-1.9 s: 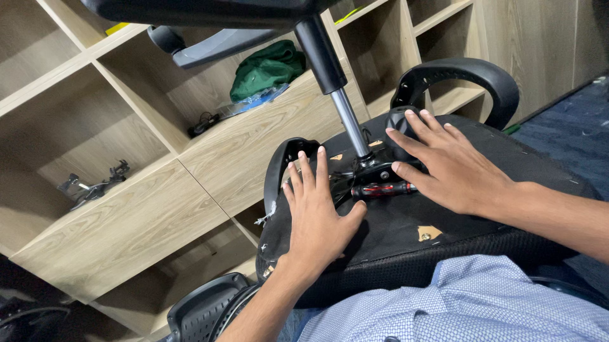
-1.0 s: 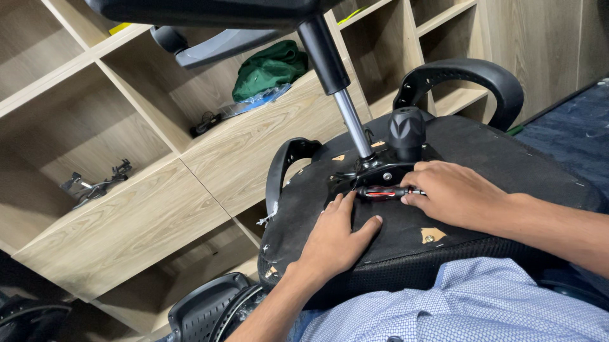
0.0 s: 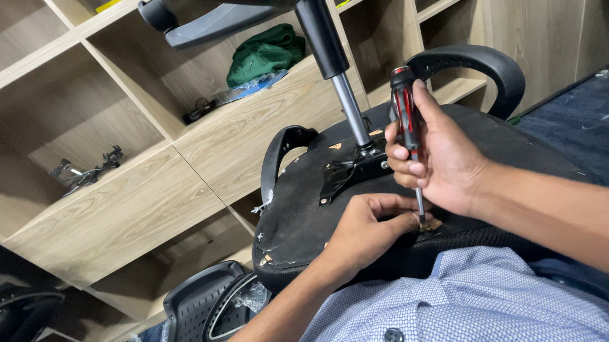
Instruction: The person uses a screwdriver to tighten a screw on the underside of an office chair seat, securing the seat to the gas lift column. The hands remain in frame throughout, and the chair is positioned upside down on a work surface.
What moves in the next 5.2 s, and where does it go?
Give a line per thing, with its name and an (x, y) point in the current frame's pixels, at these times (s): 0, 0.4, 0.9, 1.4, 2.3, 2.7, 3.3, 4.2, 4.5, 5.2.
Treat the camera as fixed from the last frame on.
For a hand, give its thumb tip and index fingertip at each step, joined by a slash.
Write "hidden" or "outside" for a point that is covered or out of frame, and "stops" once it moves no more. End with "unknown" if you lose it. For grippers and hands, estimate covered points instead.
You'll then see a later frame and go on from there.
red and black screwdriver: (411, 143) (402, 150) (398, 152) (402, 151) (403, 149) (405, 155) (411, 151) (411, 151) (412, 151) (405, 155)
left hand: (419, 217)/(428, 211) (430, 230)/(426, 221) (436, 229)/(425, 225) (436, 227)/(428, 221) (434, 226)/(428, 217) (433, 234)/(426, 222) (435, 230)/(431, 218) (437, 230)/(430, 220) (434, 230)/(428, 221) (437, 232)/(429, 215)
right hand: (426, 80)/(396, 139) (409, 92)/(385, 150) (393, 100)/(379, 149) (395, 98)/(383, 147) (405, 93)/(387, 143) (381, 104)/(378, 105) (389, 100)/(383, 74) (396, 100)/(385, 86) (400, 99)/(389, 86) (388, 106)/(375, 90)

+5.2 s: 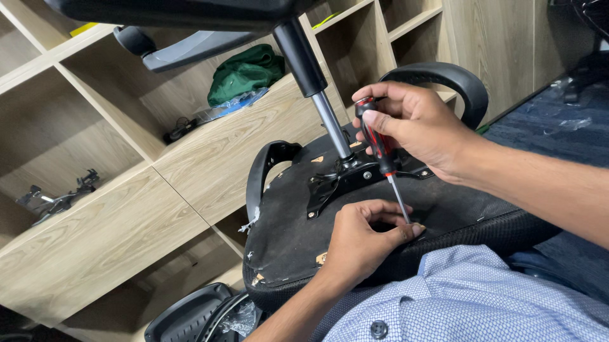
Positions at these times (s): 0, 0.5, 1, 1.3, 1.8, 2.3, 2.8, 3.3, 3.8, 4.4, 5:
left hand: (418, 231)/(410, 216) (418, 231)/(408, 217) (402, 212)/(408, 210) (408, 217)/(409, 215) (411, 219)/(409, 218) (409, 210)/(417, 208) (411, 214)/(412, 211) (416, 231)/(410, 217) stops
right hand: (367, 116)/(354, 103) (367, 115)/(357, 102) (369, 114)/(363, 97) (368, 113)/(359, 97) (366, 114)/(355, 104) (356, 115)/(352, 109) (365, 107)/(360, 106) (363, 113)/(356, 105) (372, 103)/(361, 105) (378, 105)/(367, 98) (366, 111)/(362, 103)

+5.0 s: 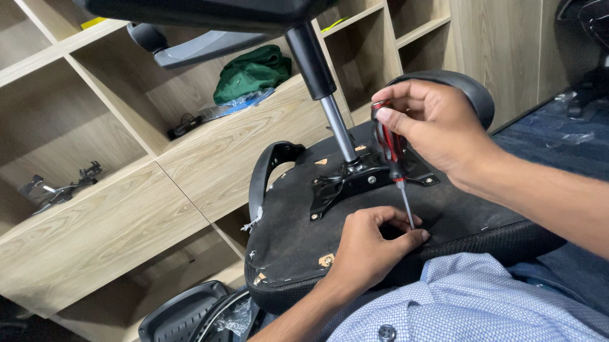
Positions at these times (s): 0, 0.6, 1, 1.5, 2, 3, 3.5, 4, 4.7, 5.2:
right hand: (377, 114)/(373, 106) (379, 107)/(372, 103) (375, 112)/(385, 101) (382, 107)/(373, 104) (381, 108)/(367, 107) (380, 109)/(375, 102) (372, 114)/(373, 107) (376, 109)/(368, 106) (381, 103)/(373, 103) (375, 108)/(368, 103)

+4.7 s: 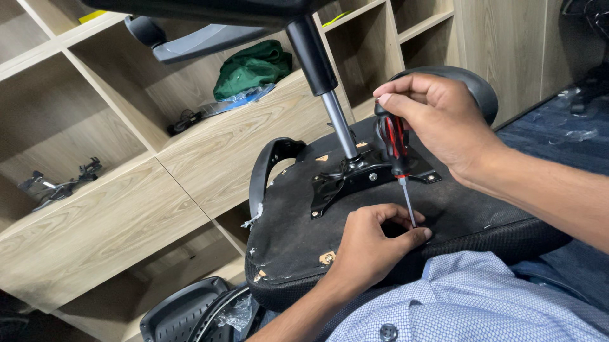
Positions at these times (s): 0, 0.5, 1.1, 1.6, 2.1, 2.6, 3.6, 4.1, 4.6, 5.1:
right hand: (383, 100)/(375, 100) (377, 105)/(370, 100) (377, 104)/(371, 99) (372, 106)/(373, 104) (381, 100)/(371, 101) (375, 104)/(373, 97) (379, 101)/(371, 97) (371, 108)/(371, 102) (376, 99)/(366, 102) (381, 98)/(368, 96)

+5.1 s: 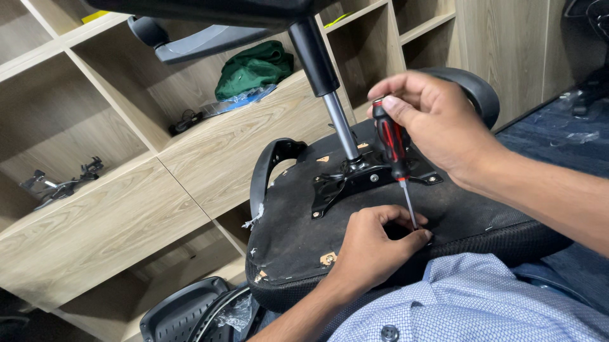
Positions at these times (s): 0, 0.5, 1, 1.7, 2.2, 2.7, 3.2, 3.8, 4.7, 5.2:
right hand: (384, 100)/(371, 98) (373, 107)/(369, 107) (371, 107)/(368, 107) (378, 104)/(365, 105) (383, 102)/(372, 95) (372, 110)/(367, 106) (367, 114)/(366, 109) (379, 105)/(369, 102) (371, 111)/(373, 102) (389, 99)/(374, 97)

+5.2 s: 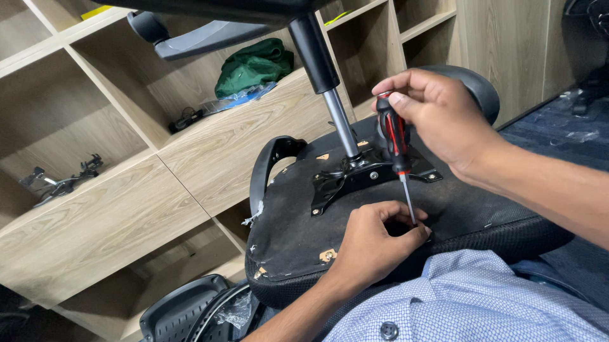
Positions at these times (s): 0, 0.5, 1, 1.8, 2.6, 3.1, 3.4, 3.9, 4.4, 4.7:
right hand: (389, 96)/(374, 94) (378, 105)/(371, 99) (376, 104)/(377, 102) (378, 103)/(379, 99) (375, 103)/(375, 97) (388, 95)/(374, 93) (382, 97)/(373, 94) (380, 100)/(374, 96) stops

